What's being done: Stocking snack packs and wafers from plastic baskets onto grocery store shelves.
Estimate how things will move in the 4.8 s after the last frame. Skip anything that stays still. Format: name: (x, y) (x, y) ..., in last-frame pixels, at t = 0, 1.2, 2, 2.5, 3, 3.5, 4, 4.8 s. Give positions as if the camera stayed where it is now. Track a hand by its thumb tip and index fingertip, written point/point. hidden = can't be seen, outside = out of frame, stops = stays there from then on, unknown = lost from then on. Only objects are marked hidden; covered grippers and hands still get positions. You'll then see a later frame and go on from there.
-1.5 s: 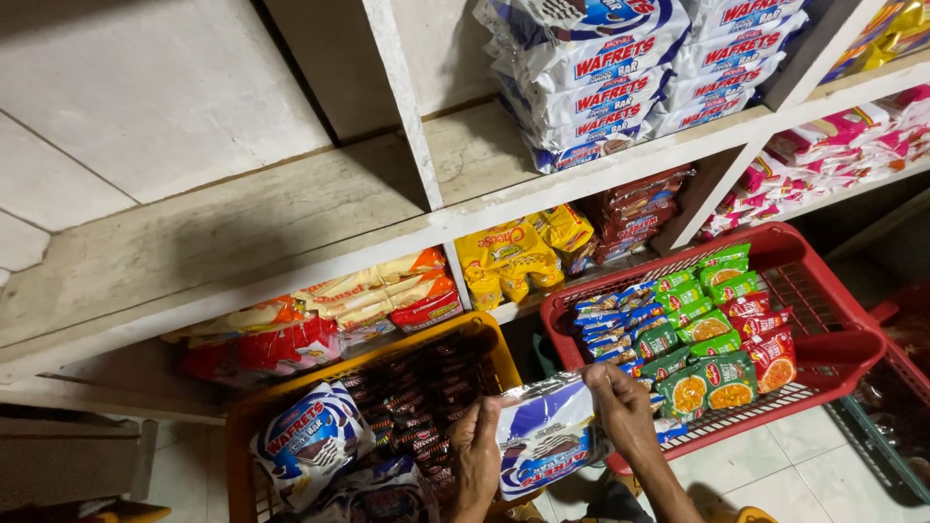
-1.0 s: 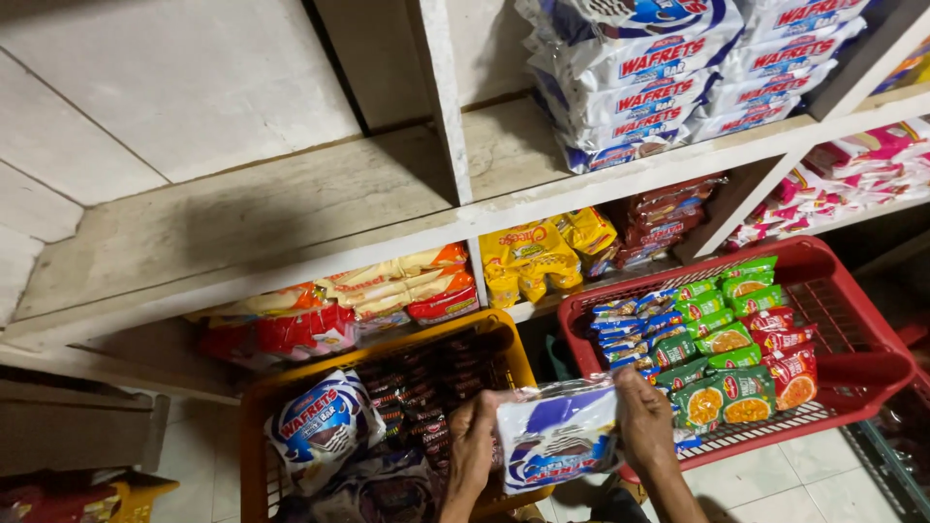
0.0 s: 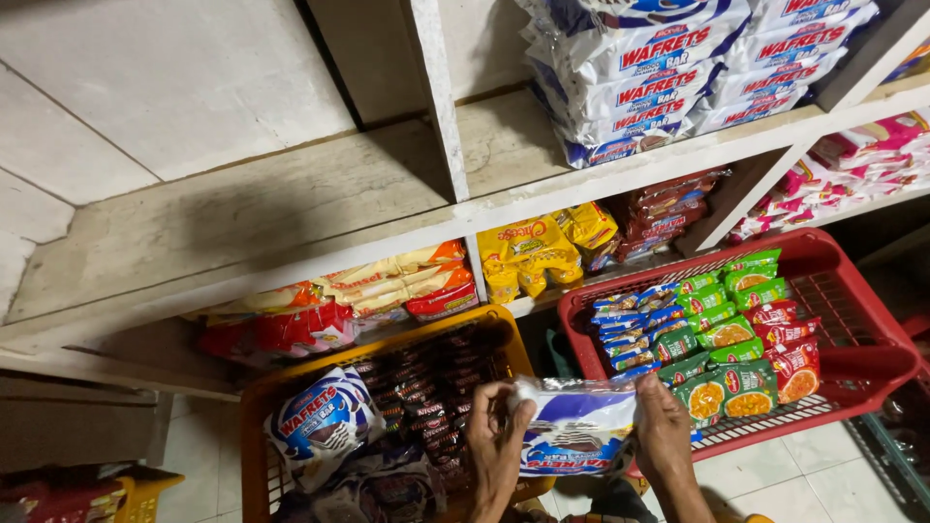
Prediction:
white and blue Wafrets wafer pack: (575, 430) (524, 447) (516, 388) (505, 391) (515, 392) (520, 406) (529, 420) (562, 460)
left hand: (527, 405)/(522, 393) (515, 386)/(512, 373) (429, 329)/(456, 326) (440, 373)/(476, 367) (432, 382)/(467, 366) (442, 397)/(469, 373) (460, 406)/(486, 397) (551, 407)/(548, 376)
right hand: (645, 382)/(623, 400) (535, 451)/(544, 395) (579, 421)/(563, 371) (555, 417)/(561, 370) (595, 386)/(590, 390) (593, 380)/(584, 390) (588, 391)/(579, 380) (577, 425)/(562, 421)

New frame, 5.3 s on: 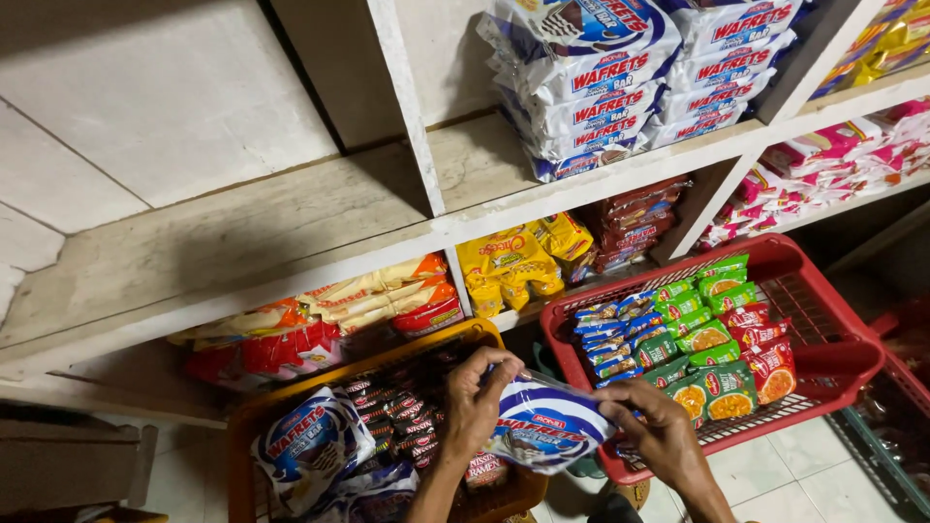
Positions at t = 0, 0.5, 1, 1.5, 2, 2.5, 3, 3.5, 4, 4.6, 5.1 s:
white and blue Wafrets wafer pack: (548, 424) (550, 418) (543, 418) (541, 433) (548, 381) (530, 273) (518, 208) (500, 187) (490, 178) (480, 172) (477, 154)
left hand: (517, 368)/(519, 368) (541, 387)/(544, 386) (497, 381)/(504, 383) (492, 376)/(494, 355) (538, 434)/(498, 405) (540, 314)/(477, 272) (536, 248)/(465, 208) (496, 201)/(444, 176) (478, 226)/(446, 191) (470, 213)/(449, 185) (461, 214)/(458, 181)
right hand: (604, 410)/(594, 399) (568, 402)/(568, 399) (604, 398)/(600, 388) (608, 398)/(596, 408) (645, 370)/(609, 363) (599, 291)/(599, 262) (580, 215)/(565, 196) (555, 182)/(541, 176) (527, 213)/(546, 152) (521, 186)/(533, 157) (524, 182)/(522, 158)

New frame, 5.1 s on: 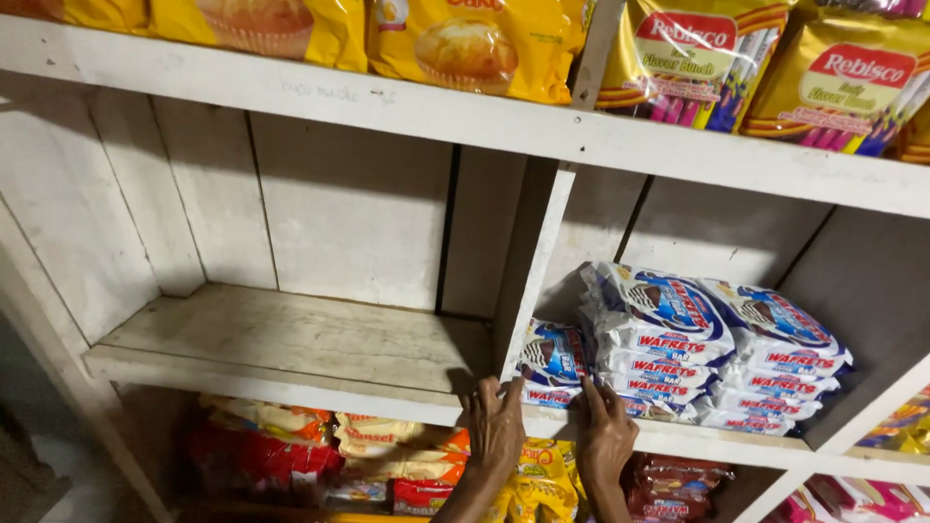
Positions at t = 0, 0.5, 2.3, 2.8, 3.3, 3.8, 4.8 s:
left hand: (514, 405)/(523, 376) (470, 517)/(469, 491) outside outside outside outside outside
right hand: (579, 401)/(583, 381) (578, 428)/(594, 395) unknown

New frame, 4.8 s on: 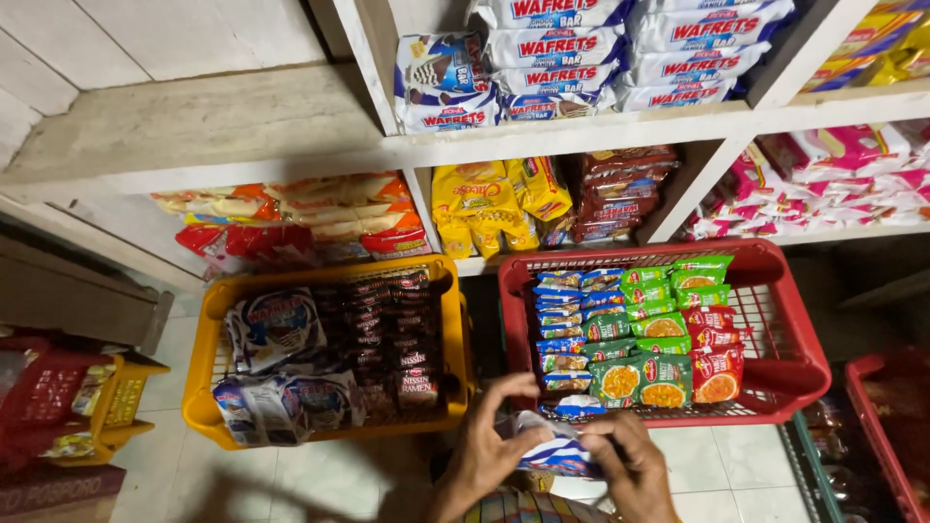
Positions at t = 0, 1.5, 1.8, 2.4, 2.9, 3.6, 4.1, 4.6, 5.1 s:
white and blue Wafrets wafer pack: (557, 447) (566, 440) (580, 437) (558, 432) (544, 426) (553, 429) (544, 434) (548, 427) (563, 421)
left hand: (549, 435)/(536, 393) (548, 433)/(544, 428) (552, 440)/(563, 433) (539, 411)/(551, 409) (544, 414)/(545, 405) (519, 402)/(523, 402) (504, 406)/(508, 405) (531, 425)/(527, 407) (550, 401)/(543, 402)
right hand: (586, 442)/(580, 439) (558, 428)/(559, 432) (558, 430)/(562, 440) (559, 406)/(552, 397) (559, 408)/(559, 401) (588, 409)/(594, 403) (597, 396)/(579, 392) (594, 391)/(582, 395) (558, 404)/(574, 387)

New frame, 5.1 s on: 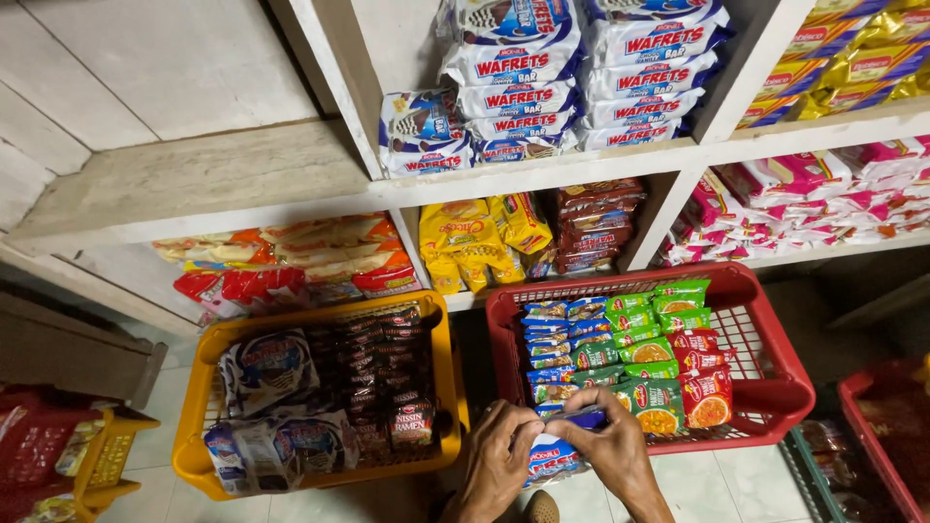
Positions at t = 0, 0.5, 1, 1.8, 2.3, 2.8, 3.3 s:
left hand: (541, 426)/(534, 427) (544, 429)/(535, 430) (539, 423)/(535, 431) (555, 428)/(541, 433) (510, 403)/(514, 391) (521, 398)/(521, 389) (534, 408)/(534, 404)
right hand: (550, 429)/(565, 411) (568, 411)/(562, 416) (572, 417)/(553, 408) (577, 416)/(568, 418) (632, 396)/(615, 406) (616, 400)/(598, 410) (586, 409)/(584, 409)

